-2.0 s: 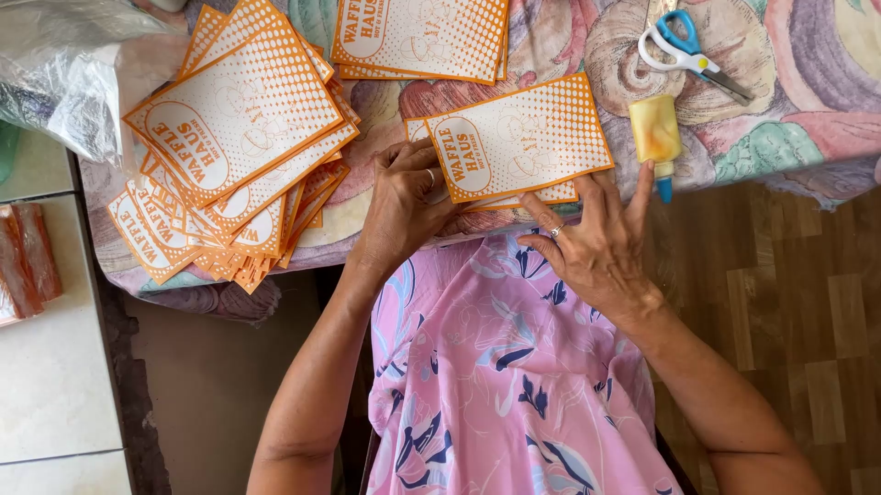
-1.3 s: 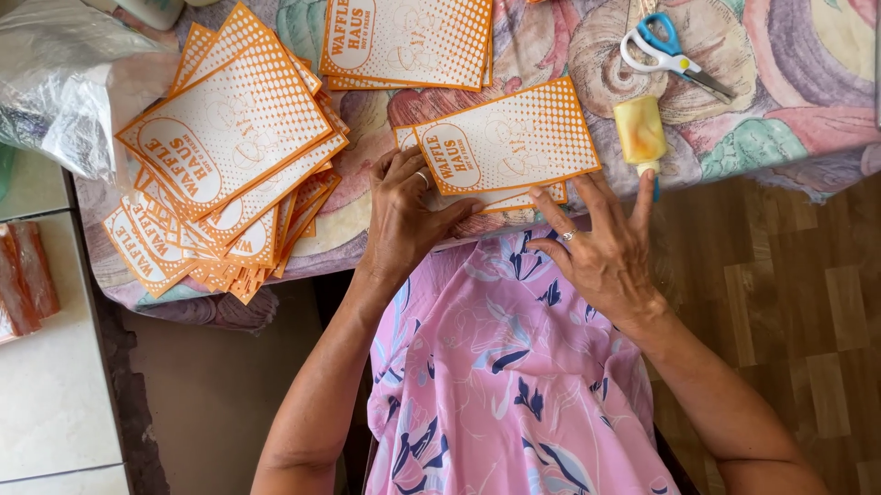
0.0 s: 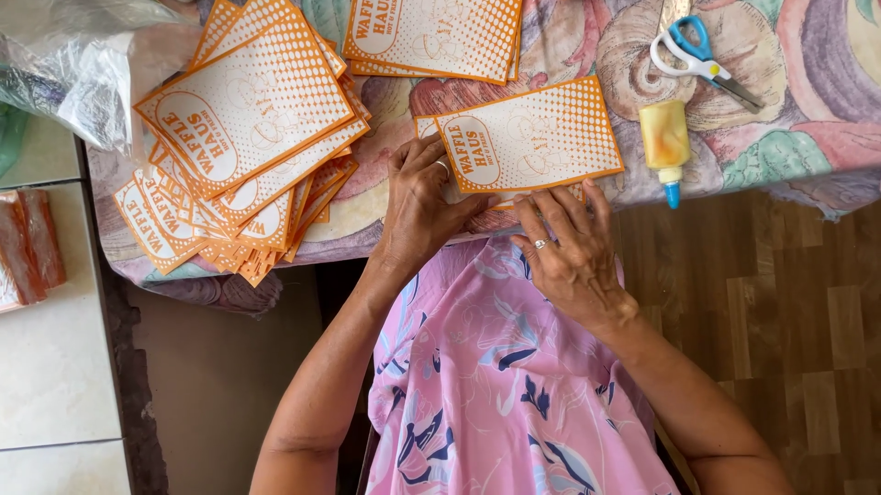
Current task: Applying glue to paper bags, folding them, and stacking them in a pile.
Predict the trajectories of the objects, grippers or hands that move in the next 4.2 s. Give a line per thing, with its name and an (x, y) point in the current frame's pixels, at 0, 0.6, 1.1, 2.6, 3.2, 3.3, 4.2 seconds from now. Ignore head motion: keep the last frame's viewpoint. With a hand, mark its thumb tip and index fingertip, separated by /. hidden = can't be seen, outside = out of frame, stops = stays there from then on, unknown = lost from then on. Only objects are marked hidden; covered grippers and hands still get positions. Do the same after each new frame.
yellow glue bottle with blue tip: (665, 140) (665, 140) (665, 140) (665, 140) (695, 104) (674, 99) (651, 105)
orange and white Waffle Haus paper bag: (530, 136) (530, 137) (533, 135) (529, 129) (515, 118) (514, 118) (508, 125)
left hand: (506, 194)/(463, 186) (490, 192)/(454, 192) (500, 194)/(461, 184) (520, 172)/(495, 142) (559, 147)/(543, 102) (560, 152)/(541, 103) (567, 168)/(542, 101)
right hand: (508, 234)/(515, 198) (472, 267)/(457, 213) (526, 243)/(546, 189) (567, 222)/(573, 183) (675, 112)/(706, 91) (657, 101)/(691, 81) (635, 99)/(655, 97)

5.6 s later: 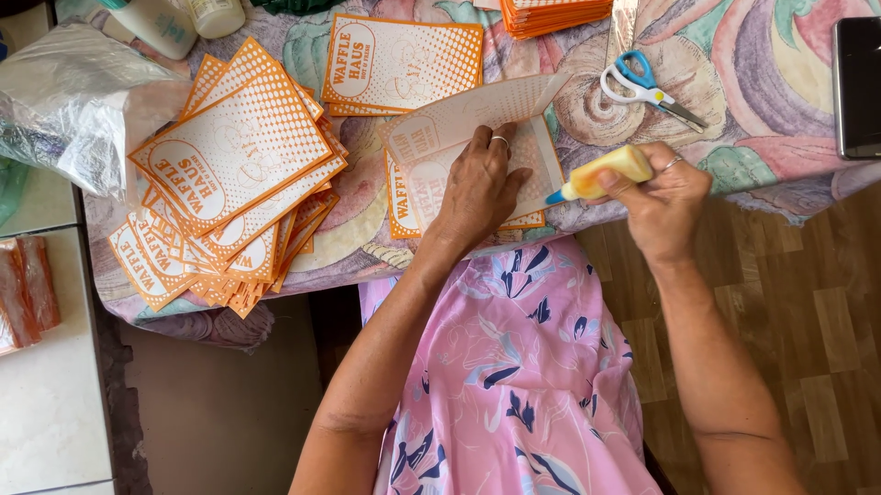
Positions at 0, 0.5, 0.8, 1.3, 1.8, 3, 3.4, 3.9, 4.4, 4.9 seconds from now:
yellow glue bottle with blue tip: (607, 173) (496, 210) (512, 195) (633, 136) (635, 143) stops
orange and white Waffle Haus paper bag: (479, 151) (463, 142) (463, 141) (489, 177) (486, 173) (481, 175) (490, 178) (485, 177) (492, 211) (194, 111)
left hand: (525, 172)/(509, 131) (509, 127)/(510, 174) (503, 123)/(523, 158) (548, 269)/(554, 259) (454, 232)/(456, 223) (446, 235)/(453, 218) (502, 184)/(498, 156) (427, 194)/(413, 151) (479, 244)/(497, 202) (218, 156)/(206, 127)
right hand: (596, 170)/(613, 166) (496, 205)/(509, 201) (509, 195)/(523, 179) (634, 126)/(652, 87) (558, 194)/(549, 199) (557, 197)/(550, 172) (574, 196)/(533, 122) (572, 199)/(534, 121) (561, 194)/(547, 110) (509, 247)/(503, 194)

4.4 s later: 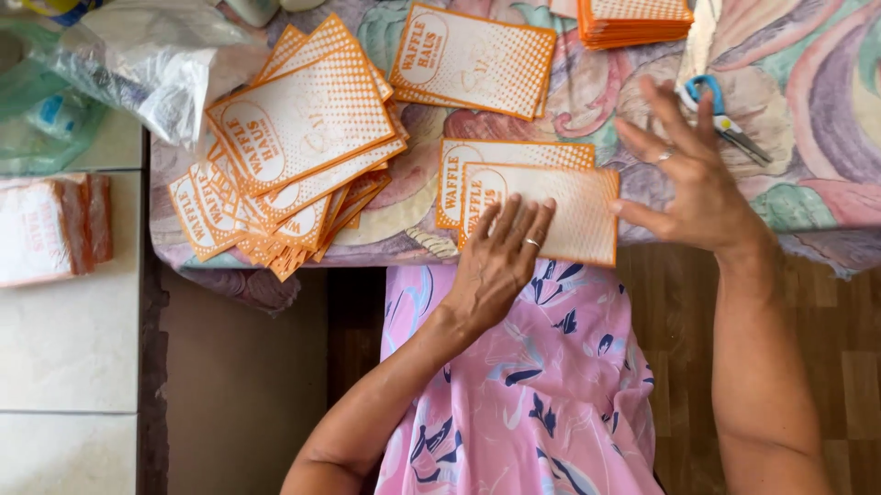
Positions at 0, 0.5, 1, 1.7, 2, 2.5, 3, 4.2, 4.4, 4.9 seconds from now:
orange and white Waffle Haus paper bag: (540, 213) (274, 75) (284, 110) stops
orange and white Waffle Haus paper bag: (512, 168) (515, 187) (525, 187) (539, 179) (534, 174) (556, 169) (552, 172) (556, 172) stops
left hand: (521, 244)/(548, 206) (291, 121)/(284, 92) (508, 228)/(512, 210) (517, 170)/(535, 146) (513, 202)/(541, 178) (493, 180)/(522, 166) (500, 212)/(477, 199) (500, 235)/(498, 196) (497, 236)/(499, 196) (498, 239)/(503, 190)
right hand: (613, 207)/(615, 120) (551, 252)/(555, 198) (570, 247)/(565, 204) (549, 261)/(561, 190) (566, 260)/(577, 177) (493, 278)/(502, 226) (485, 271)/(490, 228) (492, 263)/(488, 228) (494, 262)/(488, 228) (547, 261)/(569, 211)

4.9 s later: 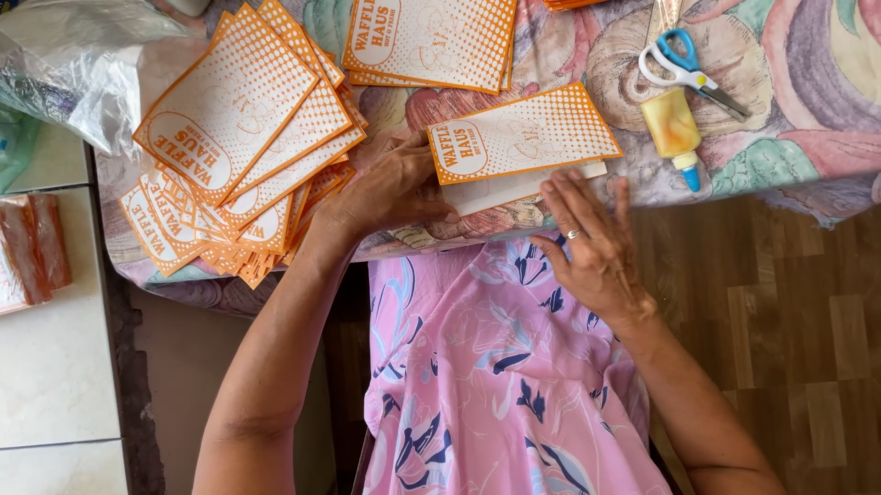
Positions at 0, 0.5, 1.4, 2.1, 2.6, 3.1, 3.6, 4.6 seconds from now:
left hand: (471, 221)/(472, 169) (468, 222)/(469, 168) (472, 219)/(473, 167) (476, 221)/(471, 111) (477, 222)/(470, 103) (572, 138)/(587, 119) (595, 171)/(589, 113) (586, 176)/(584, 117)
right hand: (525, 239)/(542, 186) (555, 229)/(593, 172) (514, 252)/(505, 196) (572, 222)/(616, 164) (562, 234)/(577, 182) (610, 173)/(603, 159) (619, 171)/(616, 168) (606, 162)/(613, 160)

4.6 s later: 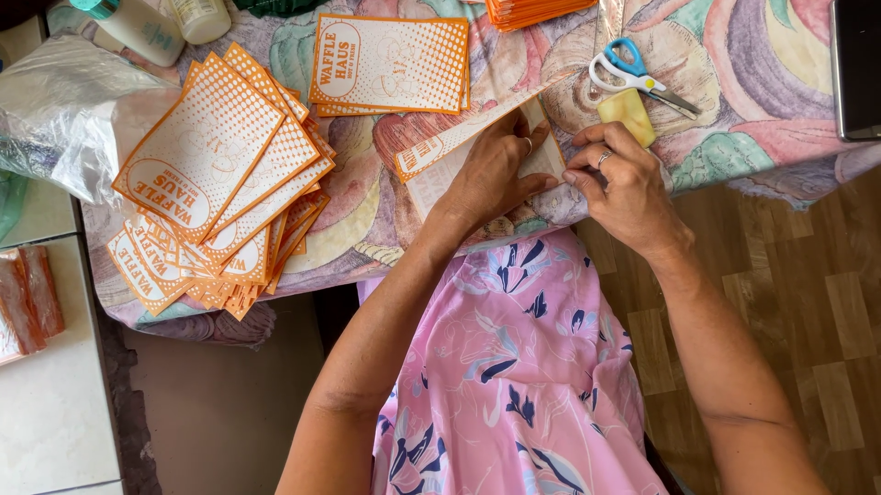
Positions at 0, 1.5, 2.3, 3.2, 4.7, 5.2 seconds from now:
left hand: (554, 183)/(545, 127) (435, 238)/(439, 135) (451, 226)/(441, 134) (449, 237)/(437, 220) (440, 227)/(422, 223) (439, 225)/(421, 174)
right hand: (568, 169)/(573, 167) (555, 175)/(546, 170) (490, 246)/(496, 202) (459, 221)/(464, 221) (451, 213)/(444, 192) (508, 186)/(531, 149)

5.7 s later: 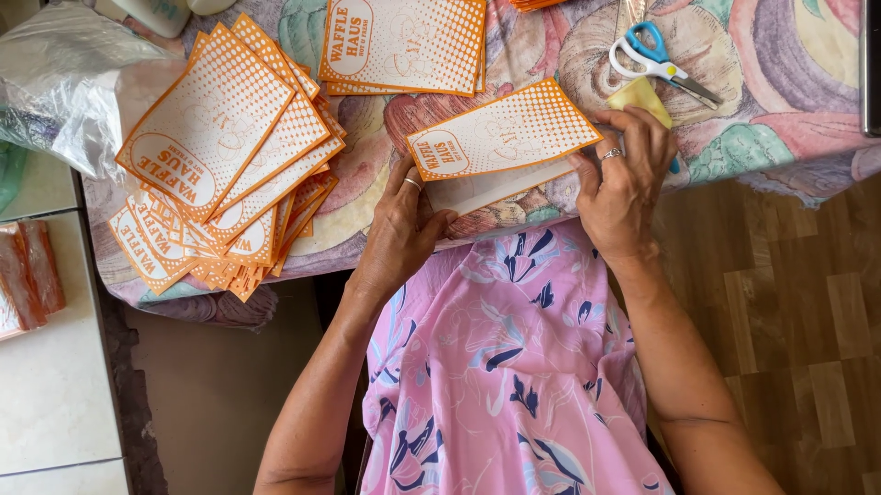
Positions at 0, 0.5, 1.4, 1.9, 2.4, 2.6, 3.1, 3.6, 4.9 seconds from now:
yellow glue bottle with blue tip: (641, 104) (641, 104) (641, 104) (641, 104) (643, 115) (641, 116) (685, 102) (631, 118) (631, 118)
orange and white Waffle Haus paper bag: (504, 142) (497, 144) (504, 146) (487, 120) (478, 118) (472, 127) stops
left hand: (452, 213)/(436, 161) (456, 213)/(439, 160) (465, 210)/(441, 161) (467, 211)/(417, 125) (535, 166)/(536, 126) (525, 175)/(528, 139) (530, 162)/(517, 109) (539, 164)/(555, 148) (555, 221)/(558, 143)
right hand: (563, 152)/(588, 136) (554, 193)/(553, 195) (461, 271)/(449, 227) (524, 237)/(571, 177) (648, 136)/(669, 112) (621, 151)/(662, 93) (656, 119)/(696, 69) (572, 178)/(567, 171) (567, 200)/(570, 171)

